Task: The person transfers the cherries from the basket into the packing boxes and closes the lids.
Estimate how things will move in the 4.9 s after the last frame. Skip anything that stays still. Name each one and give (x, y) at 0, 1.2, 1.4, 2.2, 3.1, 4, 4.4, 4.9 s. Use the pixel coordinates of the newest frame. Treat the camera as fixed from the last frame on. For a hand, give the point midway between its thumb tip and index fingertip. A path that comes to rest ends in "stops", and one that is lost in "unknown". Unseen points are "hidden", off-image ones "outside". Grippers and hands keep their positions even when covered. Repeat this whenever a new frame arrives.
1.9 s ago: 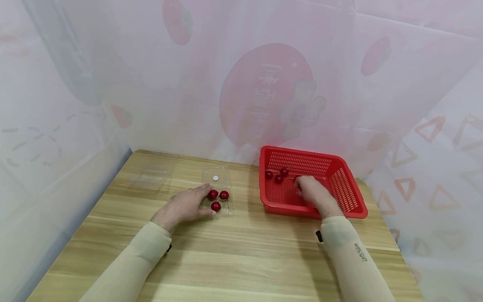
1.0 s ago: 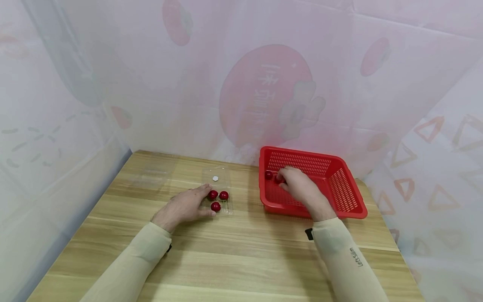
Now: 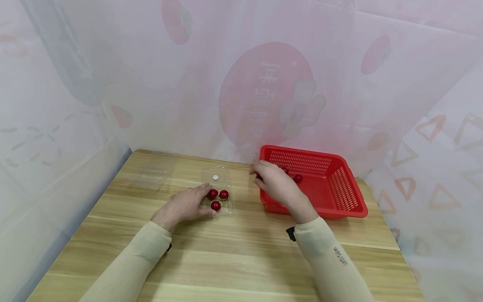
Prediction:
red cherry: hidden (223, 195) (223, 197) (225, 205) (222, 211) stops

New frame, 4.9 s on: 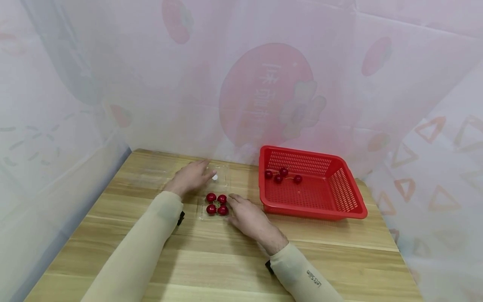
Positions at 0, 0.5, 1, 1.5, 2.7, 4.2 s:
clear plastic box with round sticker: (214, 195) (215, 193) (215, 193) (215, 194) (216, 202) (218, 204)
left hand: (206, 165) (206, 163) (207, 163) (206, 166) (211, 194) (211, 207)

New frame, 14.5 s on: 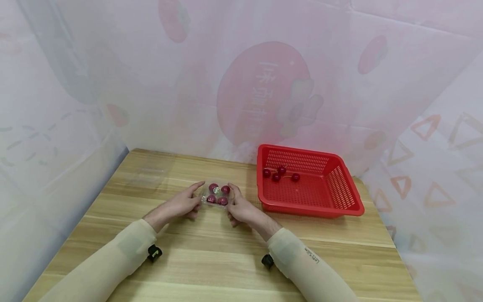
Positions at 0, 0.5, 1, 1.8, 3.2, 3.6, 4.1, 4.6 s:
clear plastic box with round sticker: (217, 194) (217, 194) (218, 193) (216, 194) (210, 183) (199, 174) (190, 165) (188, 162)
left hand: (197, 189) (195, 190) (199, 188) (194, 190) (208, 193) (199, 183) (190, 173) (185, 171)

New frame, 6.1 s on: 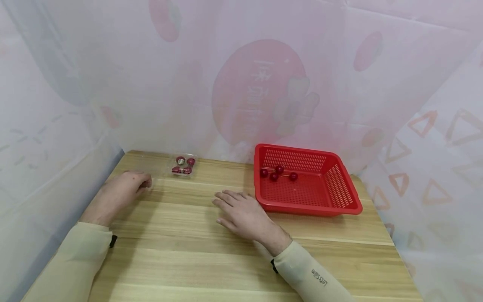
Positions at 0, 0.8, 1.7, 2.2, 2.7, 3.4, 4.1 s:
clear plastic clamshell box: (147, 171) (168, 170) (202, 181) (214, 184) (215, 186) (214, 188) (212, 194)
left hand: (143, 189) (165, 186) (199, 196) (209, 201) (212, 194) (203, 188) (202, 198)
right hand: (209, 209) (212, 207) (236, 192) (245, 191) stops

